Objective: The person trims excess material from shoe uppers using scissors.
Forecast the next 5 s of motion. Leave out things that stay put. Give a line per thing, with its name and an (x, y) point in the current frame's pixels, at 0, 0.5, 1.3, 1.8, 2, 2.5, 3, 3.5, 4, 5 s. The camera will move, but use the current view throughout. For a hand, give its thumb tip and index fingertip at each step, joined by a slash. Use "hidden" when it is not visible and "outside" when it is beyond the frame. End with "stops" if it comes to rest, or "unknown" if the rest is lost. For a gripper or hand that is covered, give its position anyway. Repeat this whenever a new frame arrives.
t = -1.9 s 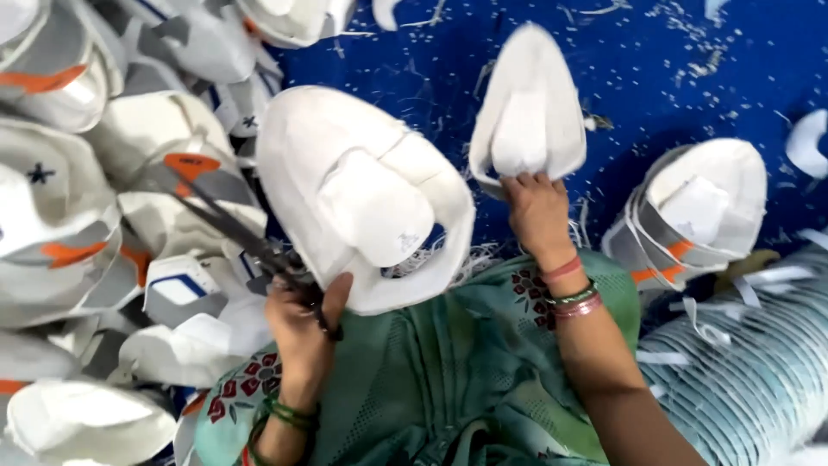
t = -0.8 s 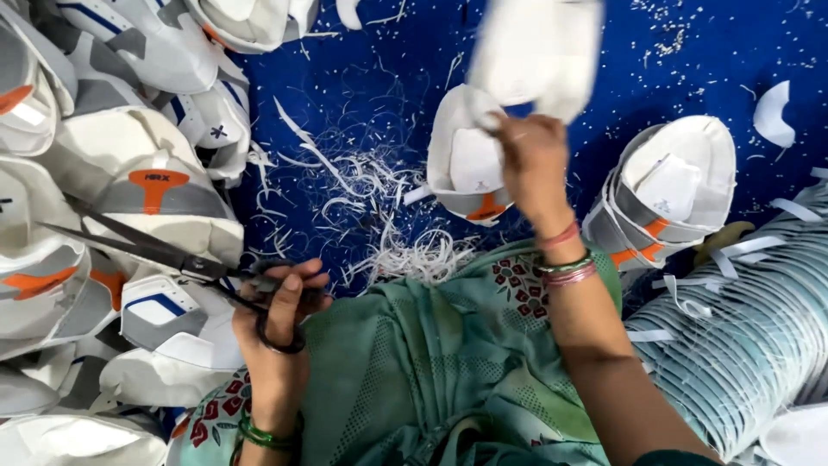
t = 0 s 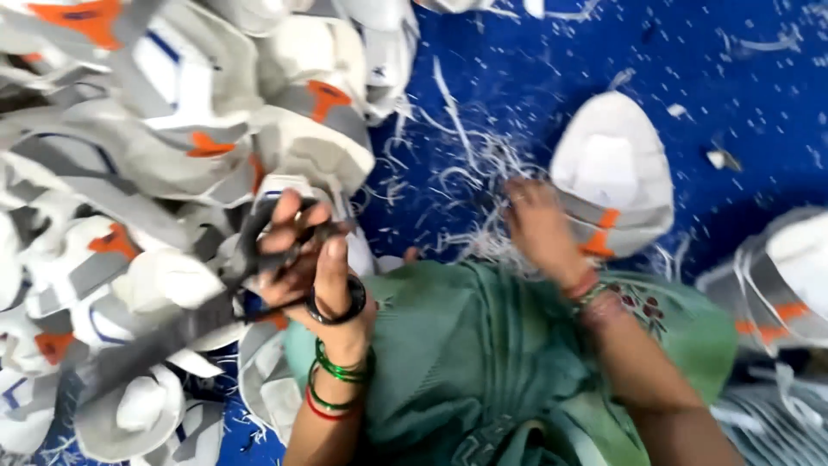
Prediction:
large black-handled scissors: (220, 311) (215, 260) (357, 193) (373, 187) (368, 196) (404, 200) (379, 195) (370, 192) (386, 195) (474, 245)
white and grey shoe upper: (314, 84) (335, 74) (488, 235) (519, 225) (524, 223) (523, 243) (506, 244) (501, 240) (516, 229) (557, 238)
left hand: (340, 237)/(310, 222) (297, 248)/(320, 224) (417, 255)/(400, 262) (441, 254)/(424, 255) (452, 258)/(431, 265) (461, 269)/(453, 269) (454, 257)/(436, 253) (444, 252)/(419, 248) (425, 239)/(406, 253) (425, 259)/(431, 244)
right hand: (503, 211)/(505, 183) (391, 127)/(384, 112) (531, 286)/(553, 234) (576, 232)/(563, 216) (590, 231)/(577, 215) (604, 227)/(595, 225) (590, 219)/(580, 228) (587, 221)/(582, 227) (592, 244)/(587, 224) (607, 253)/(611, 229)

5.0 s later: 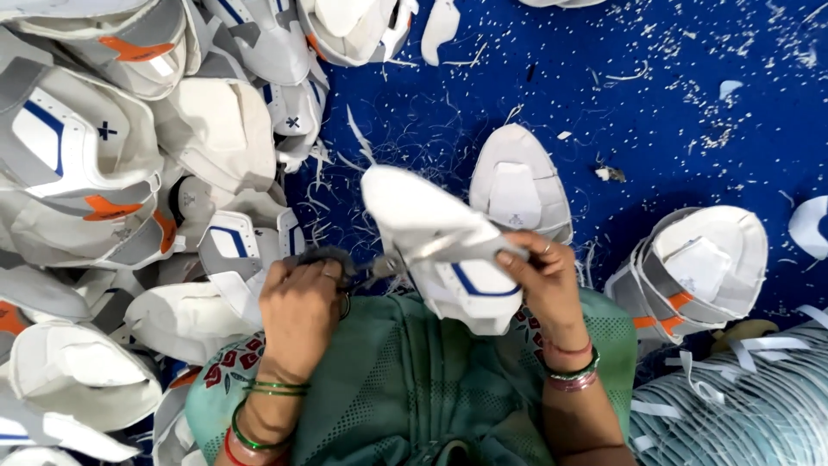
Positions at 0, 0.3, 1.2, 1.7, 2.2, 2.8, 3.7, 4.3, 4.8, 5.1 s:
large black-handled scissors: (382, 267) (328, 235) (271, 211) (244, 222) (249, 220) (249, 209) (369, 257) (261, 206) (314, 239) (233, 203)
white and grey shoe upper: (446, 249) (448, 225) (424, 225) (412, 193) (414, 195) (415, 200) (523, 199) (410, 130) (426, 153) (653, 184)
left hand: (337, 286)/(339, 271) (375, 277)/(356, 253) (323, 299)/(327, 275) (327, 263)/(290, 283) (336, 263)/(295, 285) (332, 261)/(306, 276) (379, 311)/(375, 284) (322, 243)/(334, 234) (283, 254)/(310, 244) (267, 239)/(298, 237)
right hand: (503, 257)/(503, 236) (531, 226)/(522, 207) (454, 278)/(441, 284) (459, 245)/(459, 197) (465, 245)/(466, 198) (477, 249)/(467, 207) (581, 203)/(562, 178) (422, 222)/(417, 213) (454, 243)/(437, 216) (586, 278)/(585, 248)

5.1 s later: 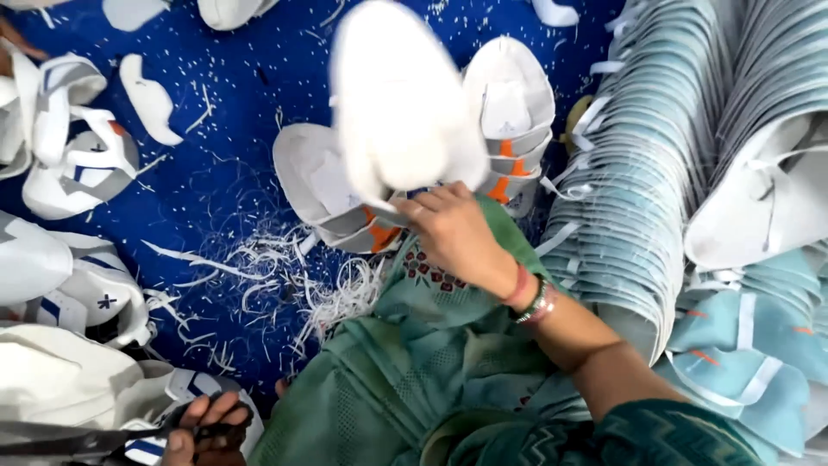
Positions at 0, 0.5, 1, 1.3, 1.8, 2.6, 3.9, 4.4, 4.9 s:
large black-handled scissors: (103, 443) (127, 420) (130, 422) (98, 438) outside outside (168, 456) (152, 457) (130, 459)
white and grey shoe upper: (317, 179) (317, 179) (317, 179) (317, 179) (317, 180) (369, 162) stops
white and grey shoe upper: (362, 236) (362, 236) (362, 236) (362, 236) (366, 234) (398, 221) stops
white and grey shoe upper: (404, 110) outside outside (469, 175) stops
white and grey shoe upper: (65, 375) (65, 375) (65, 375) (65, 375) (65, 375) (41, 412) outside (587, 32) hidden
white and grey shoe upper: hidden hidden hidden hidden hidden hidden (208, 249) (208, 249) (139, 287)
left hand: (171, 434)/(201, 402) (199, 409)/(219, 388) (208, 425)/(222, 404) (188, 416)/(197, 396) outside/(148, 449) outside (185, 434)/(217, 400) (218, 431)/(247, 406) (197, 432)/(223, 398)
right hand: (410, 233)/(385, 215) (468, 116)/(453, 106) (557, 61)/(555, 32) (441, 137)/(432, 102) (375, 235)/(351, 212) (79, 363)/(60, 360) (537, 24)/(543, 4) (537, 60)/(553, 37) (255, 271)/(229, 274)

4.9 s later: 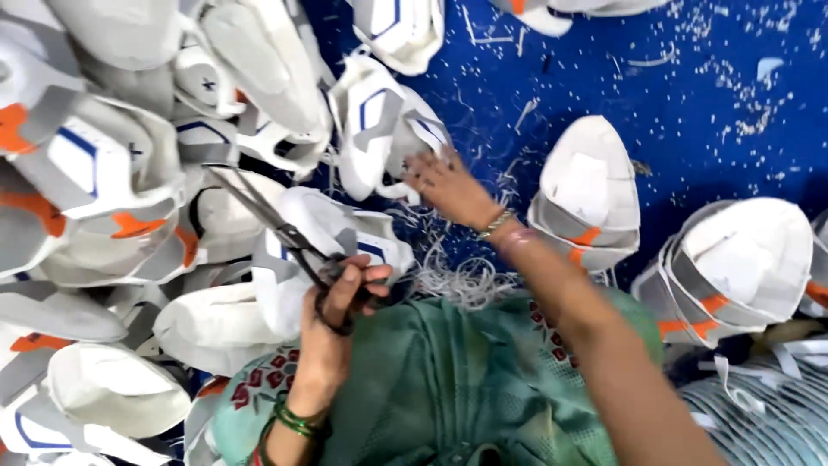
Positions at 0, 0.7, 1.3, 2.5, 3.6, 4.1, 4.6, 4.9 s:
large black-handled scissors: (295, 243) (257, 243) (282, 238) (309, 236) (321, 234) (303, 248) (323, 248) (334, 248)
white and grey shoe upper: (586, 188) (586, 188) (586, 188) (607, 187) (602, 186) (595, 192) stops
white and grey shoe upper: (580, 252) (580, 252) (580, 252) (574, 255) (556, 260) (575, 262) stops
white and grey shoe upper: (386, 129) (425, 173) (360, 233) (448, 272) (453, 281) (450, 293) (510, 261) (442, 266)
left hand: (349, 270)/(369, 260) (313, 275)/(355, 249) (355, 277)/(357, 255) (386, 282)/(382, 263) (385, 284)/(379, 271) (379, 290)/(377, 268) (350, 270)/(375, 276) (368, 275)/(386, 284)
right hand: (436, 185)/(419, 170) (575, 213)/(540, 185) (454, 319)/(430, 309) (585, 247)/(601, 214) (573, 255)/(572, 237) (465, 346)/(472, 299) (536, 276)/(527, 261) (526, 263)/(506, 228)

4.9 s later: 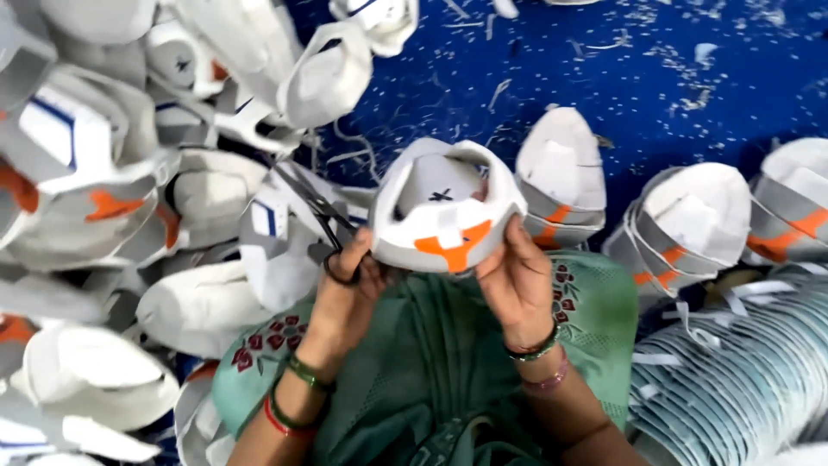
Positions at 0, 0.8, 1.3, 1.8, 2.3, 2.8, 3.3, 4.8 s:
large black-handled scissors: (321, 214) (290, 200) (234, 221) (125, 251) (218, 228) (228, 193) (217, 202) (222, 190)
white and grey shoe upper: (563, 171) (563, 171) (563, 171) (563, 171) (563, 171) (563, 171) (563, 171) (621, 120)
white and grey shoe upper: (554, 233) (554, 233) (554, 233) (554, 233) (554, 233) (554, 233) (554, 233) (579, 184)
white and grey shoe upper: (446, 207) (395, 191) (400, 174) (495, 121) stops
white and grey shoe upper: (307, 189) (307, 189) (307, 189) (307, 189) (351, 177) (365, 221) (381, 212) (379, 251)
left hand: (358, 241)/(375, 250) (355, 249)/(346, 240) (291, 231)/(299, 229) (231, 238)/(239, 220) (303, 231)/(274, 213) (310, 234)/(316, 224) (306, 234)/(302, 239) (303, 230)/(297, 226)
right hand: (516, 219)/(493, 188) (416, 302)/(409, 276) (440, 275)/(422, 257) (428, 167)/(442, 164) (397, 206)/(387, 211) (461, 254)/(448, 246) (411, 305)/(381, 275) (581, 181)/(591, 161)

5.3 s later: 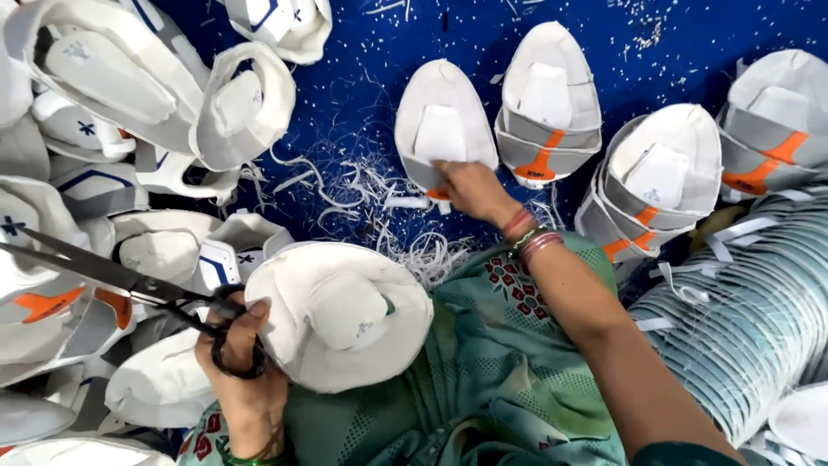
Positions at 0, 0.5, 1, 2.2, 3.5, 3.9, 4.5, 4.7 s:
large black-handled scissors: (158, 290) (135, 334) (132, 343) (47, 400) (126, 345) (144, 328) (106, 339) (110, 358)
white and grey shoe upper: (444, 129) (427, 171) (427, 171) (427, 171) (427, 171) (427, 171) hidden hidden
white and grey shoe upper: (339, 315) (309, 308) (312, 290) (257, 372) stops
white and grey shoe upper: (242, 101) (242, 101) (242, 101) (310, 125) (354, 231) (301, 228) (359, 206) (344, 198)
left hand: (269, 327)/(266, 317) (215, 323)/(223, 309) (218, 323)/(222, 309) (171, 339)/(138, 326) (257, 351)/(252, 322) (240, 339)/(250, 303) (208, 326)/(213, 319) (239, 322)/(227, 346)
right hand: (442, 181)/(441, 143) (425, 276)/(376, 253) (408, 255)/(377, 263) (293, 99)/(287, 80) (412, 284)/(400, 253) (365, 350)/(351, 321) (454, 235)/(401, 220) (453, 271)/(396, 214)

